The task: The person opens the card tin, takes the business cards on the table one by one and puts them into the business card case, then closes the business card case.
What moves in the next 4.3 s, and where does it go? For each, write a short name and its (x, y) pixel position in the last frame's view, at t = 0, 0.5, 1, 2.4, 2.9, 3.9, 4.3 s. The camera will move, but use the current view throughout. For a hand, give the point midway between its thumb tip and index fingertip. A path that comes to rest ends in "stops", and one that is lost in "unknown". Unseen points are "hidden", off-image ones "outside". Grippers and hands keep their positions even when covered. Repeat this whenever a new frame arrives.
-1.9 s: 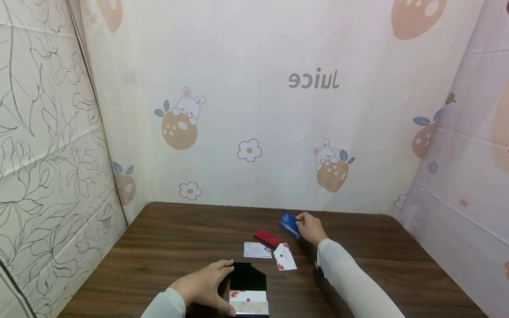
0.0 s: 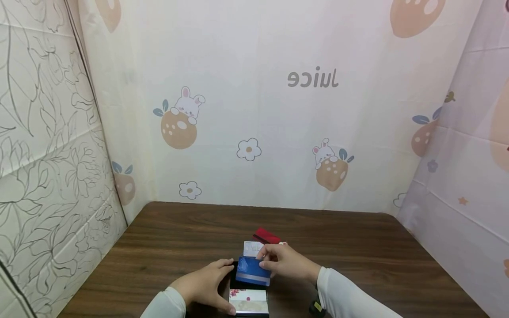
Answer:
blue business card: (254, 271) (249, 282) (250, 288) (248, 295) stops
right hand: (267, 264) (261, 276) (261, 283) (261, 295) (261, 296) (274, 275) (286, 265)

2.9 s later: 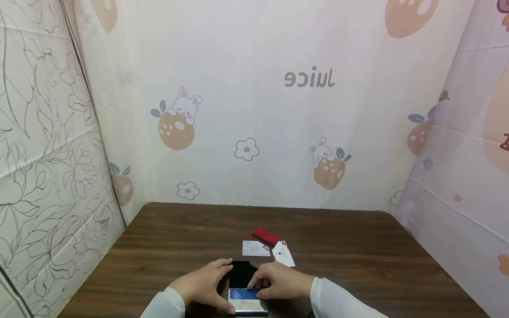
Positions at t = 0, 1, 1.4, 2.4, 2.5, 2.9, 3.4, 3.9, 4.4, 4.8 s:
white card with red flowers: (283, 254) (283, 254) (283, 254) (287, 251) (287, 251) (288, 251) (290, 251) (293, 251) (295, 250) (298, 246)
right hand: (260, 295) (273, 274) (284, 263) (297, 255) (298, 256) (299, 254) (301, 253) (305, 250) (307, 245) (309, 241)

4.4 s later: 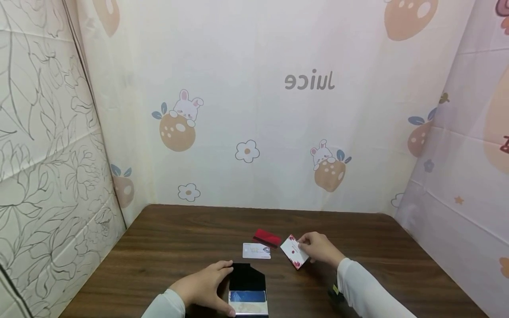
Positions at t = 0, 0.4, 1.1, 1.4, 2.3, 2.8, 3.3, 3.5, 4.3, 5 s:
white card with red flowers: (295, 252) (297, 247) (280, 251) (268, 258) (250, 286) (249, 292) (248, 295) stops
right hand: (308, 247) (309, 243) (289, 244) (277, 250) (257, 277) (255, 286) (255, 291) (256, 293) (257, 297) (262, 284)

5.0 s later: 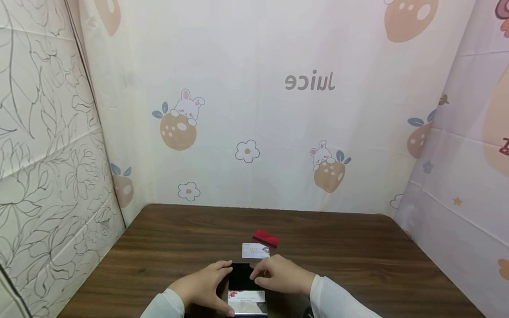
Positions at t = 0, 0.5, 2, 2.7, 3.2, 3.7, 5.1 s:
red business card: (266, 239) (266, 239) (265, 236) (267, 235) (268, 235) (270, 234) (257, 253)
right hand: (261, 283) (273, 258) (276, 242) (278, 241) (278, 236) (282, 232) (266, 249)

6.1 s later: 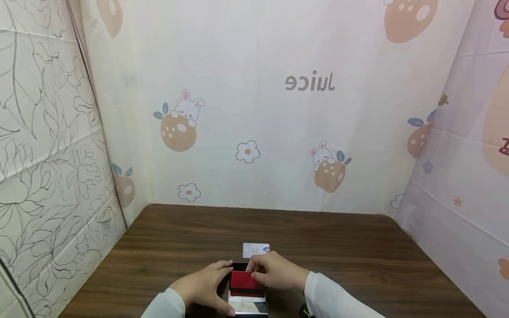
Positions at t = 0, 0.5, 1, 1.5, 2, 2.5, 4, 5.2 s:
red business card: (247, 284) (248, 288) (248, 290) (247, 292) (247, 296) stops
right hand: (257, 277) (256, 284) (256, 287) (255, 291) (255, 297) (258, 292) (266, 251) (267, 253)

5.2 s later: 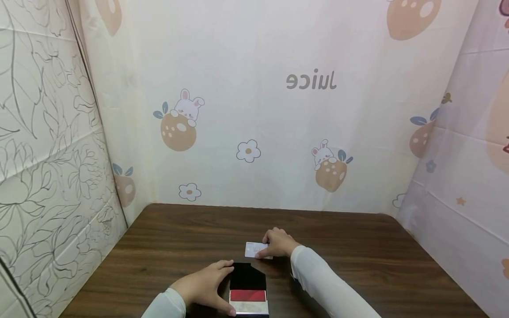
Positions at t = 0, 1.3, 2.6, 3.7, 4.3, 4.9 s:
pale lavender business card: (258, 251) (261, 251) (266, 249) (252, 273) (250, 287) (249, 291)
right hand: (267, 252) (267, 251) (276, 243) (261, 267) (258, 281) (257, 289)

